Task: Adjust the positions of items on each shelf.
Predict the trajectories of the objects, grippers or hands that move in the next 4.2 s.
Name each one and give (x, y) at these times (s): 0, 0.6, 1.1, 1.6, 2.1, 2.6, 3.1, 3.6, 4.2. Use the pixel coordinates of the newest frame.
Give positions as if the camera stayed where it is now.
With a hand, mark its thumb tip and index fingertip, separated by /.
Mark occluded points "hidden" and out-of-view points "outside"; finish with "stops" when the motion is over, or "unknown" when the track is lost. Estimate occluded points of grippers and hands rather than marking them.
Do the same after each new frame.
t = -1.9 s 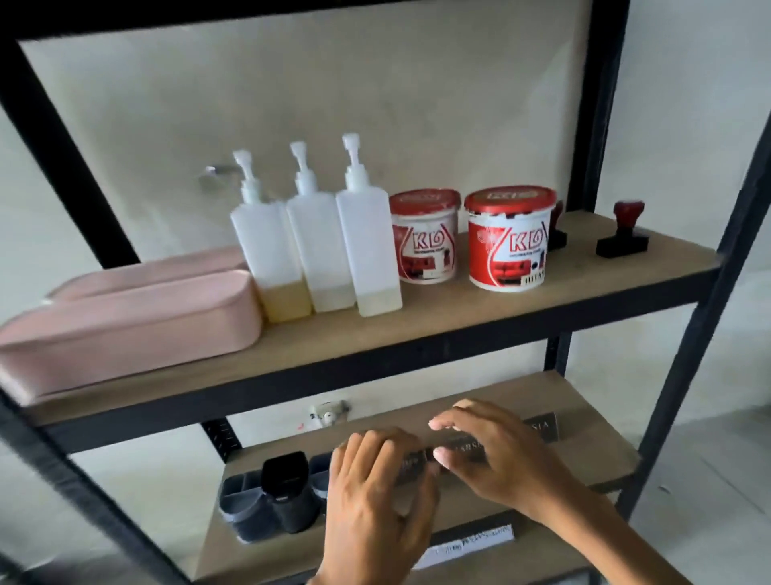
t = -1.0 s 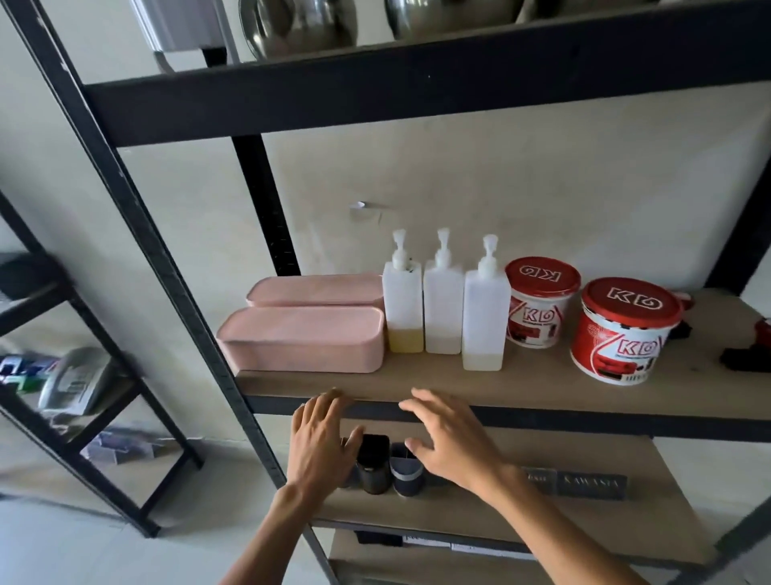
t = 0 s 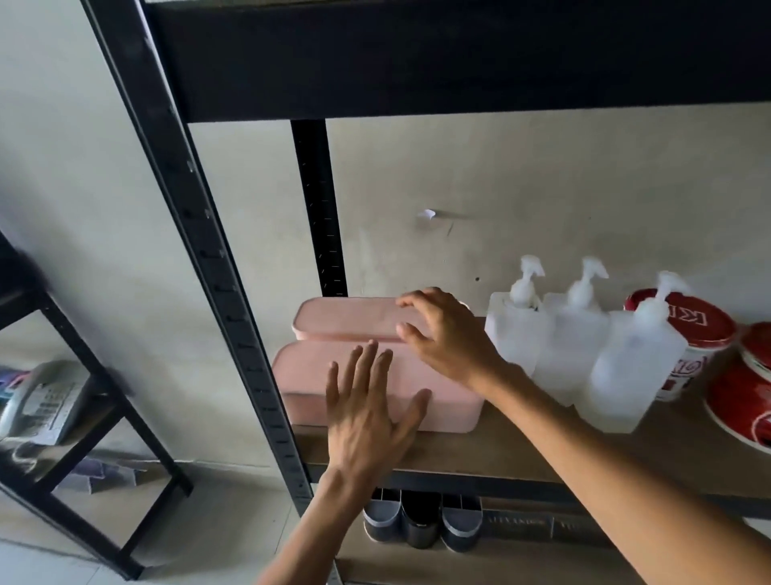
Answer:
white pump bottle: (634, 365) (634, 365) (634, 365) (634, 365) (634, 365) (634, 365) (629, 363) (622, 349) (620, 349)
left hand: (421, 389)/(387, 357) (426, 394)/(391, 367) (432, 397)/(399, 370) (431, 400)/(396, 370) (529, 455)/(504, 413) (607, 488)/(582, 456) stops
right hand: (399, 320)/(398, 300) (384, 315)/(397, 301) (390, 319)/(401, 299) (394, 309)/(402, 287) (458, 310)/(450, 294) (694, 326)/(708, 290) (632, 357)/(625, 299) (623, 344)/(620, 294) (620, 338)/(619, 291)

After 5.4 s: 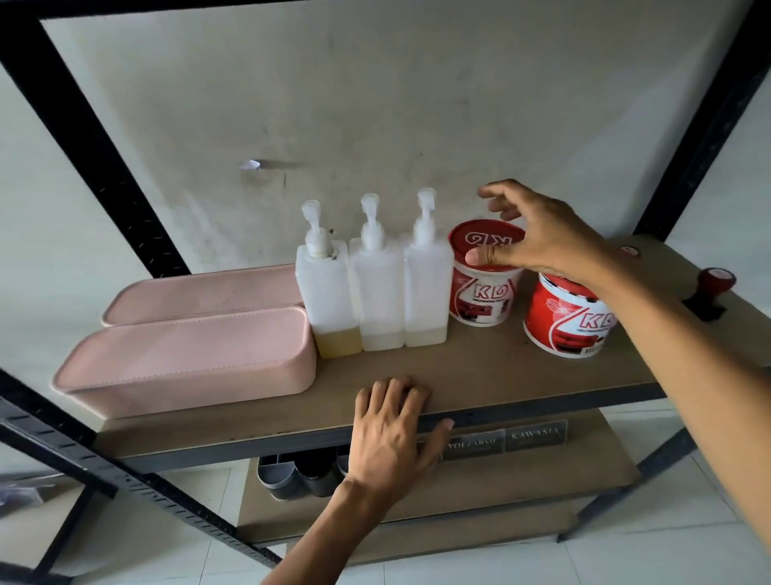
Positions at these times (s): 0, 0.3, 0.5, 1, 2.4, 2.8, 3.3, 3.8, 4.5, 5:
red and white KD tub: (484, 275) (484, 275) (484, 275) (481, 276) (486, 293) (488, 292) (493, 290) (497, 283) stops
red and white KD tub: (572, 311) (572, 311) (572, 311) (574, 300) (578, 280) (580, 279) (600, 275) (663, 263) stops
red-handled rubber stamp: (629, 255) (629, 255) (629, 255) (629, 255) (629, 255) (629, 255) (629, 255) (629, 255) (637, 285) (639, 293)
red-handled rubber stamp: (708, 293) (708, 293) (708, 293) (708, 293) (708, 293) (708, 293) (708, 293) (708, 293) (686, 288) (675, 285)
left hand: (446, 417)/(426, 395) (511, 384)/(493, 357) (552, 302)/(537, 240) (526, 295)/(511, 216) (524, 302)/(507, 225) (526, 300)/(507, 225) (554, 291)/(520, 216) (669, 247)/(648, 196) (646, 280)/(631, 268) (654, 290)/(624, 273)
right hand: (465, 259)/(477, 195) (554, 267)/(562, 196) (592, 310)/(577, 224) (576, 310)/(574, 240) (567, 299)/(558, 235) (566, 298)/(556, 234) (591, 296)/(566, 219) (699, 281)/(691, 228) (686, 281)/(673, 265) (671, 283)/(657, 260)

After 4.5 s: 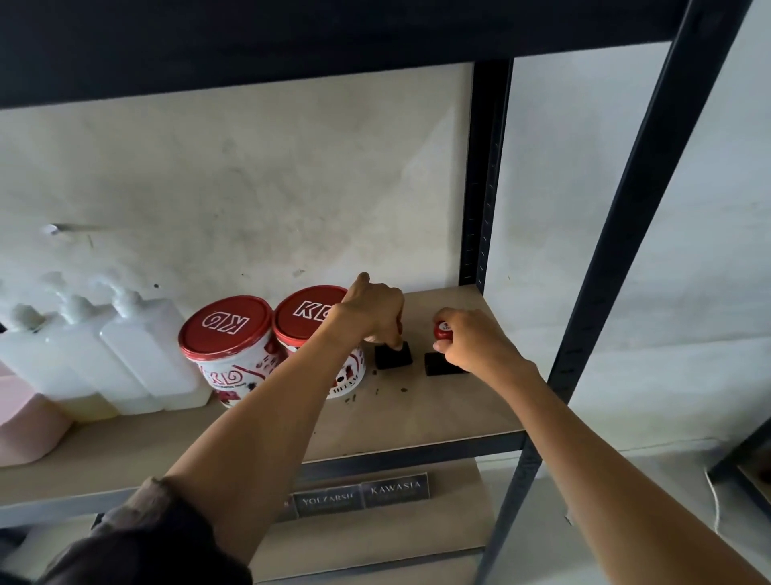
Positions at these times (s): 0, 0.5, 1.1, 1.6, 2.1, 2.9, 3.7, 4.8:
red-handled rubber stamp: (393, 345) (390, 354) (380, 354) (379, 354) (379, 354) (380, 343) stops
red-handled rubber stamp: (445, 347) (431, 345) (420, 345) stops
left hand: (406, 339)/(389, 328) (405, 351)/(387, 332) (396, 355)/(377, 334) (393, 353)/(379, 329) (394, 351)/(379, 330) (396, 327)/(394, 265) outside outside
right hand: (435, 342)/(435, 324) (421, 344)/(418, 319) (408, 344)/(408, 316) (410, 345)/(410, 316) (410, 343)/(411, 310) (407, 306)/(417, 257) outside outside

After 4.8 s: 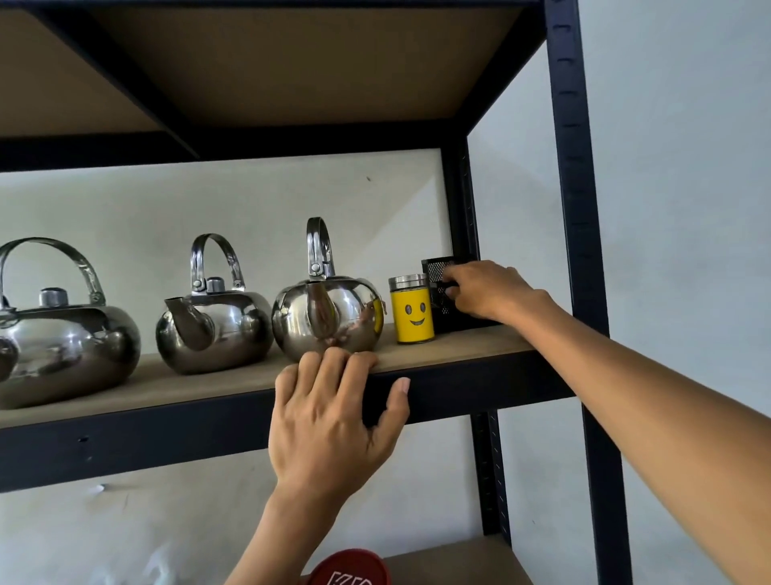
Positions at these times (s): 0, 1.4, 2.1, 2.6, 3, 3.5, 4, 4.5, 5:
black mesh desk organizer: (455, 298) (491, 303) (482, 306) (464, 306) stops
steel kettle: (328, 315) (328, 315) (328, 315) (328, 315) (328, 315) (328, 315) (325, 317) (317, 319) (312, 320)
left hand: (396, 373)/(364, 364) (398, 373)/(362, 363) (398, 373)/(364, 363) (397, 375)/(366, 364) (398, 375)/(367, 365) (395, 378)/(368, 359) (217, 306)/(148, 295) (201, 302)/(179, 334) (183, 303)/(157, 341)
right hand: (452, 288)/(444, 281) (485, 288)/(456, 278) (467, 281)/(471, 290) (364, 282)/(387, 253) (374, 283)/(379, 280) (363, 244)/(377, 252) (292, 262)/(329, 271) (284, 277)/(317, 272) (281, 276)/(314, 270)

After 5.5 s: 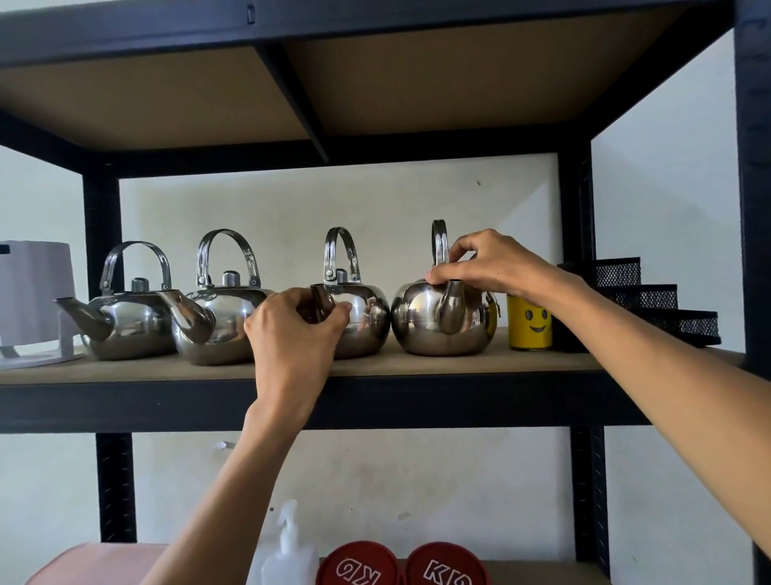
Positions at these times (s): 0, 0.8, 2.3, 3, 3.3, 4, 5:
black mesh desk organizer: (631, 306) (631, 306) (631, 306) (625, 314) (616, 317) (604, 318) (585, 306)
left hand: (344, 293)/(333, 308) (347, 294)/(336, 309) (453, 364)/(423, 368) (453, 365)/(423, 368) (452, 365)/(422, 368) (453, 363)/(423, 367) (419, 369)/(391, 361)
right hand: (422, 272)/(443, 268) (421, 276)/(443, 269) (489, 285)/(503, 271) (558, 273)/(578, 259) (563, 271)/(572, 264) (576, 274)/(579, 277) (476, 214)/(490, 196)

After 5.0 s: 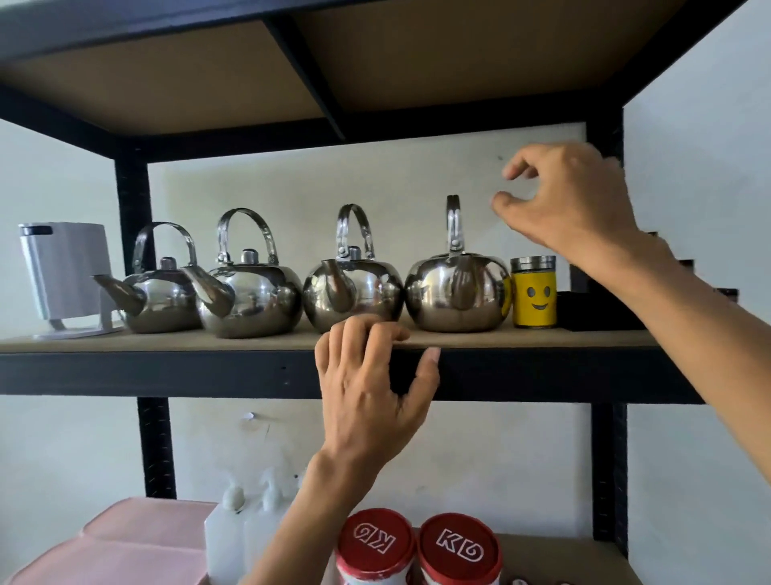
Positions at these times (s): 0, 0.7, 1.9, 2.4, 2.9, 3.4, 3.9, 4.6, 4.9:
steel kettle: (160, 300) (160, 300) (151, 301) (152, 302) (138, 303) (131, 304) (120, 305) stops
left hand: (428, 344)/(400, 336) (106, 282)/(72, 265) (125, 287)/(123, 305) (120, 281)/(111, 307) (111, 278)/(102, 308) (103, 280)/(97, 308) (96, 293)/(50, 286) (197, 364)/(193, 339) (197, 365)/(194, 340)
right hand: (490, 188)/(505, 168) (170, 219)/(207, 204) (198, 374)/(250, 345) (202, 374)/(254, 342) (202, 374)/(254, 342) (202, 375)/(254, 342) (202, 375)/(252, 342) (174, 291)/(217, 269) (194, 283)/(217, 272)

